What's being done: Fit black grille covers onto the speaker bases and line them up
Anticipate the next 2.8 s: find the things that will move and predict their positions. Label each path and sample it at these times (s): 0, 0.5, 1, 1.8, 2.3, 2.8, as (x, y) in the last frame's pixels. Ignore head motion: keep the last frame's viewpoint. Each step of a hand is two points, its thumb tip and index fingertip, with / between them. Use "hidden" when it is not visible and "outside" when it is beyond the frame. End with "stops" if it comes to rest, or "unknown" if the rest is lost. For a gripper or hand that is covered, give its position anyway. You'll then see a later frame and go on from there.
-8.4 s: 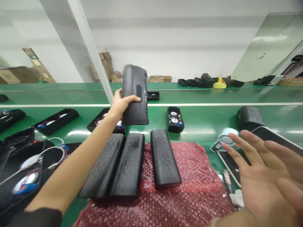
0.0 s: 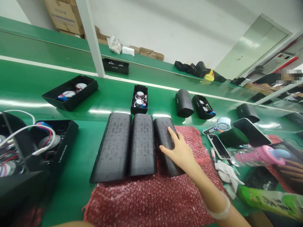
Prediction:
black speaker with grille cover: (168, 145) (167, 145) (175, 169) (175, 169) (179, 148) (175, 144)
black speaker with grille cover: hidden hidden outside (219, 170) (199, 150) (208, 149)
right hand: (161, 146)/(169, 128) (159, 148)/(169, 127) (165, 175)/(163, 115) (226, 208)/(217, 135) (207, 149)/(195, 139) (217, 143)/(211, 130)

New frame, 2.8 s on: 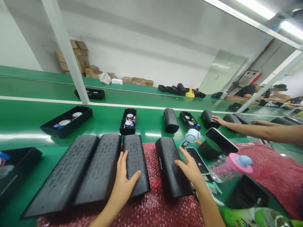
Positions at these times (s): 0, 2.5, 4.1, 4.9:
black speaker with grille cover: (172, 166) (172, 165) outside (120, 171)
left hand: (136, 167)/(126, 153) (183, 154)/(160, 138) (70, 205)/(16, 149) (121, 170)/(70, 123)
right hand: (178, 158)/(176, 145) (173, 169)/(180, 154) unknown

